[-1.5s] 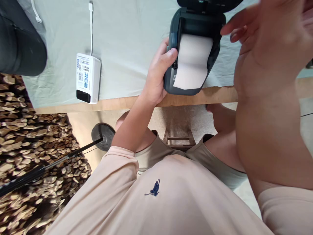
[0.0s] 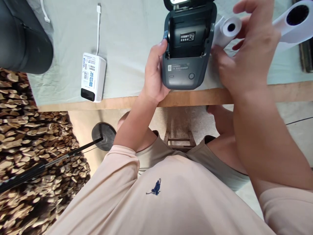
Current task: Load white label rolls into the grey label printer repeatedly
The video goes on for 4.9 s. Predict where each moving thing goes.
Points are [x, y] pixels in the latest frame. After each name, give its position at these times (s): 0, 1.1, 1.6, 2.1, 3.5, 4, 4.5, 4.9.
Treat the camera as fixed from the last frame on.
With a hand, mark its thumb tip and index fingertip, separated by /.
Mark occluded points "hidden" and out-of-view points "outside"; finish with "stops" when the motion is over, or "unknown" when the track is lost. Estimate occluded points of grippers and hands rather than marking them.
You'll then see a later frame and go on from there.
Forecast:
grey label printer: [188, 46] [189, 46] [190, 46] [190, 55] [195, 45] [201, 49] [196, 44] [194, 46]
white label roll with narrow core: [226, 31] [226, 39] stops
white label roll with wide core: [295, 23] hidden hidden [213, 24] [195, 56] [200, 62] [192, 71] [186, 78]
left hand: [157, 55]/[174, 53] [157, 56]/[173, 52] [157, 55]/[172, 55] [162, 63]/[171, 64] [184, 64]/[190, 42] [175, 72]/[187, 36] unknown

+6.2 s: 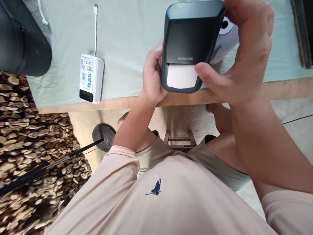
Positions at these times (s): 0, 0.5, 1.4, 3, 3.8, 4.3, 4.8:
grey label printer: [191, 44] [194, 46] [188, 45] [189, 44] [190, 44] [190, 53] [188, 41]
white label roll with narrow core: [226, 35] [226, 35] [226, 35] [230, 24] hidden [205, 33] [183, 47]
white label roll with wide core: [182, 76] [194, 52] hidden [292, 10] stops
left hand: [162, 51]/[171, 55] [174, 50]/[186, 39] [158, 56]/[173, 53] [160, 55]/[174, 54] [160, 58]/[173, 58] [179, 54]/[185, 36] [169, 46]/[185, 42]

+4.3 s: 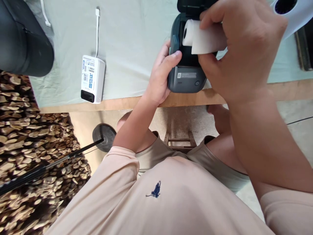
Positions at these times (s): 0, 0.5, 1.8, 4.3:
grey label printer: [190, 55] [188, 44] [191, 48] [195, 55]
white label roll with narrow core: [204, 37] [183, 50] [188, 78] [200, 66]
left hand: [179, 56]/[185, 39] [170, 48]/[185, 45] [178, 64]/[176, 33] [186, 55]/[194, 39]
right hand: [215, 51]/[206, 29] [190, 67]/[187, 60] [204, 48]/[214, 6] [205, 60]/[203, 39]

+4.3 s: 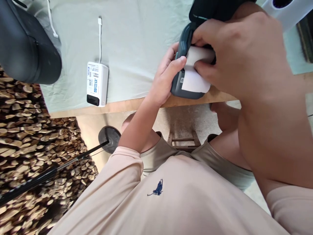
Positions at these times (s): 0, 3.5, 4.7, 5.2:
grey label printer: [192, 55] [189, 58] [188, 49] [193, 44]
white label roll with narrow core: [198, 65] [228, 40] stops
white label roll with wide core: [286, 10] [202, 37] [189, 58] [191, 63]
left hand: [183, 56]/[190, 40] [175, 57]/[181, 45] [184, 63]/[179, 40] [176, 64]/[171, 52]
right hand: [203, 59]/[199, 40] [213, 52]/[213, 27] [222, 31]/outside [218, 46]/outside

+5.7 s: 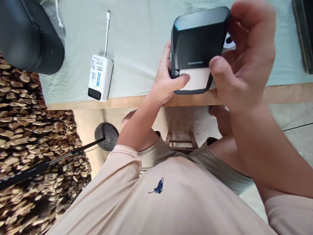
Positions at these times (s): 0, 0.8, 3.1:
grey label printer: [198, 49] [191, 52] [190, 47]
white label roll with wide core: [196, 78] [185, 81] [185, 75]
left hand: [189, 77]/[180, 35] [177, 54]/[198, 49] [163, 53]/[176, 57]
right hand: [217, 65]/[239, 5] [275, 40]/[268, 12] [226, 44]/[240, 0]

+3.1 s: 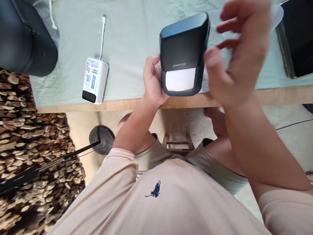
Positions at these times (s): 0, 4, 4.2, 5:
grey label printer: [184, 54] [194, 55] [196, 58] [194, 58]
white label roll with narrow core: [276, 16] hidden [236, 19] [195, 54]
white label roll with wide core: [180, 80] hidden hidden [297, 35]
left hand: [158, 58]/[171, 62] [172, 59]/[187, 57] [183, 54]/[195, 43] [182, 54]/[193, 46]

